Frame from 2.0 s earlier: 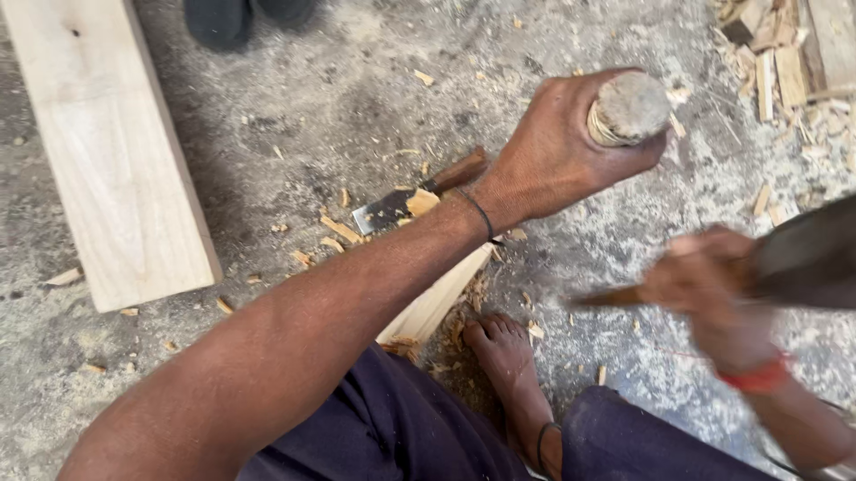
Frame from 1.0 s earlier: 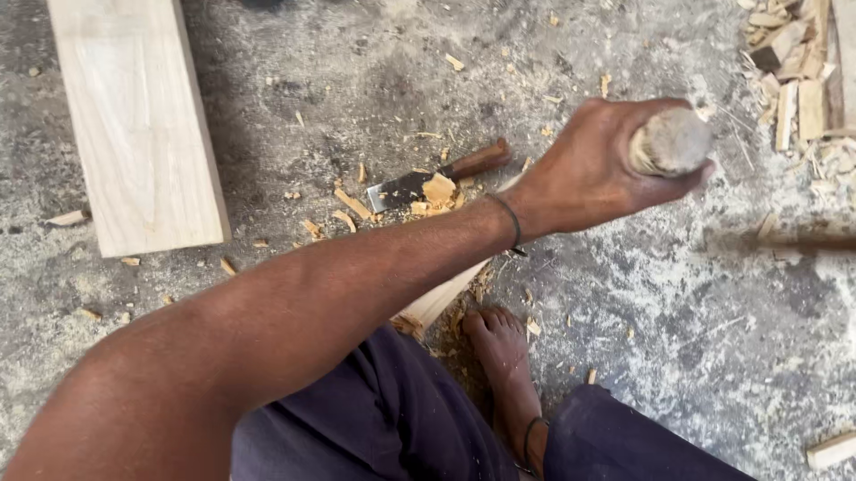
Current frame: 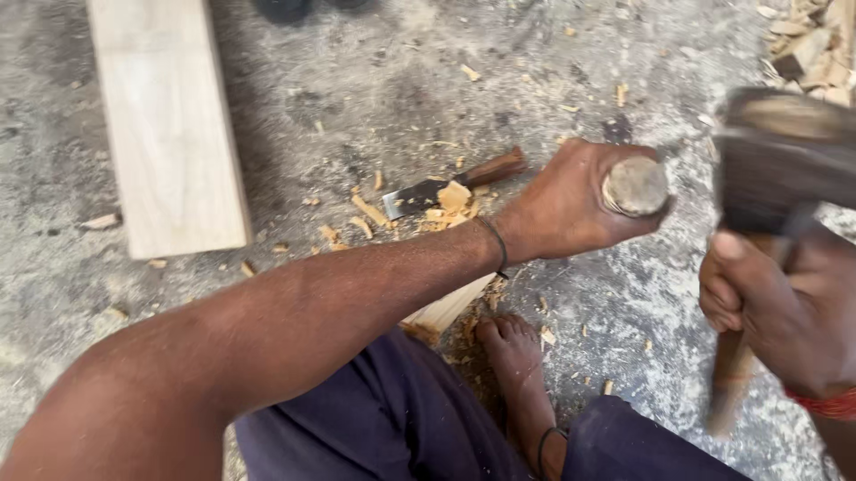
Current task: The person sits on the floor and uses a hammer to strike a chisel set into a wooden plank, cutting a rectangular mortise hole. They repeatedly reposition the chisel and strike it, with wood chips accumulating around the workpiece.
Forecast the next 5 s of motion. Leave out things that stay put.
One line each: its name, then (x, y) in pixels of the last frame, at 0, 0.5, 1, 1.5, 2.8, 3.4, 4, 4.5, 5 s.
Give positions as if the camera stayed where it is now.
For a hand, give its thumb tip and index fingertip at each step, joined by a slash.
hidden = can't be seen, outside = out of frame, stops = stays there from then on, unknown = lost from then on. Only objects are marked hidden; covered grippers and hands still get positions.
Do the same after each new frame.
chisel with round wooden handle: (634, 187) (666, 83) (732, 62) (689, 93) (687, 164) (674, 160) (680, 152) (657, 161) (653, 153)
hammer with wooden handle: (760, 240) (759, 302) (780, 302) (774, 313) (803, 331) (839, 359) (842, 377) (775, 211) (753, 211)
left hand: (668, 209)/(668, 170) (676, 121)/(656, 119) (794, 104)/(755, 46) (730, 135)/(717, 88) (717, 210)/(720, 146) (696, 204)/(701, 152) (698, 202)/(703, 152) (683, 199)/(683, 170) (672, 195)/(673, 164)
right hand: (720, 248)/(721, 294) (715, 271)/(711, 306) (738, 263)/(731, 297) (728, 273)/(723, 303) (488, 336)/(481, 320) (492, 336)/(486, 321) (496, 338)/(490, 326) (502, 338)/(497, 327) (677, 236)/(690, 267)

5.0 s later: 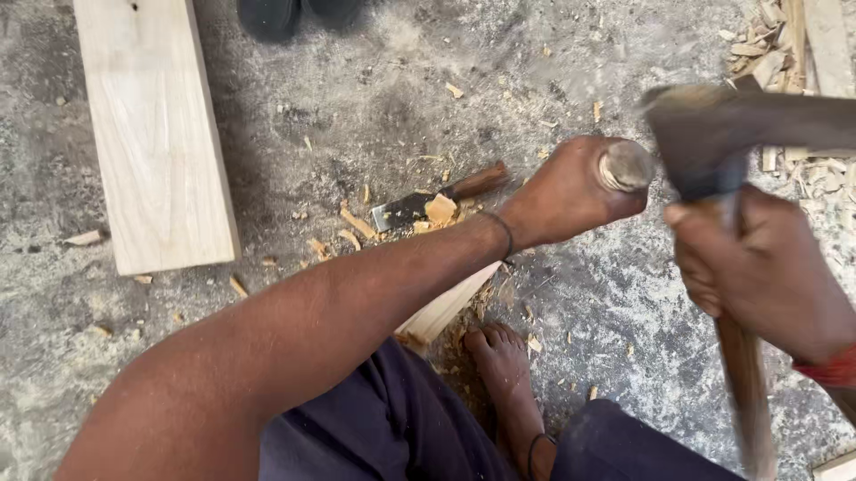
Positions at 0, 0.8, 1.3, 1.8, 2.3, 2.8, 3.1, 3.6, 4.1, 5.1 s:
chisel with round wooden handle: (625, 167) (637, 128) (637, 101) (629, 125) (631, 127) (664, 166) (665, 166) (645, 184) (623, 166) (635, 224)
hammer with wooden handle: (716, 220) (718, 323) (708, 329) (713, 336) (710, 342) (710, 343) (777, 356) (808, 385) (761, 259) (772, 279)
left hand: (643, 207)/(643, 177) (664, 167)/(645, 154) (696, 144)/(678, 115) (672, 163)/(660, 145) (676, 162)/(665, 143) (695, 212)/(693, 142) (693, 212)/(692, 145) (671, 221)/(671, 177) (656, 202)/(651, 168) (657, 262)/(668, 212)
right hand: (649, 245)/(662, 274) (679, 289)/(676, 321) (670, 295)/(664, 326) (673, 300)/(666, 330) (665, 311)/(661, 340) (484, 343)/(482, 343) (484, 353)/(477, 338) (485, 354)/(480, 341) (710, 265)/(708, 274) (475, 347)/(469, 333)

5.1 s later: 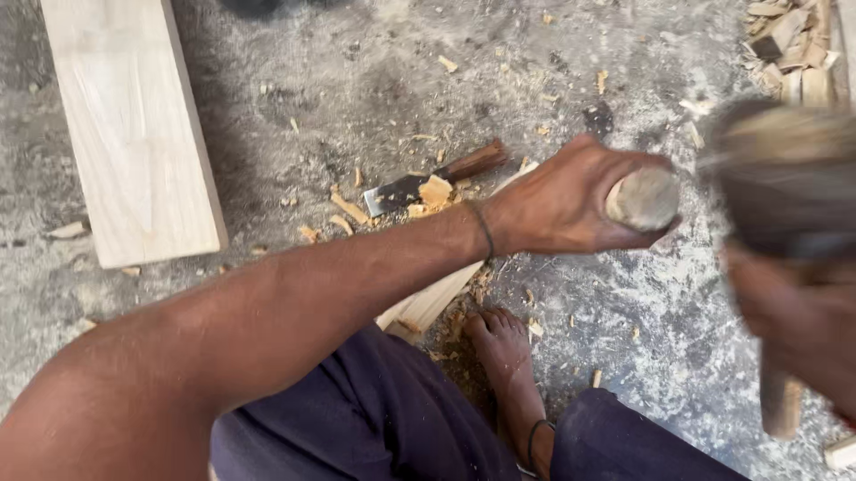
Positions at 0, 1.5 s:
chisel with round wooden handle: (642, 199) (598, 158)
hammer with wooden handle: (789, 254) (676, 221)
left hand: (665, 240)/(678, 186) (623, 196)/(625, 148)
right hand: (478, 330)/(472, 316) (633, 225)/(638, 245)

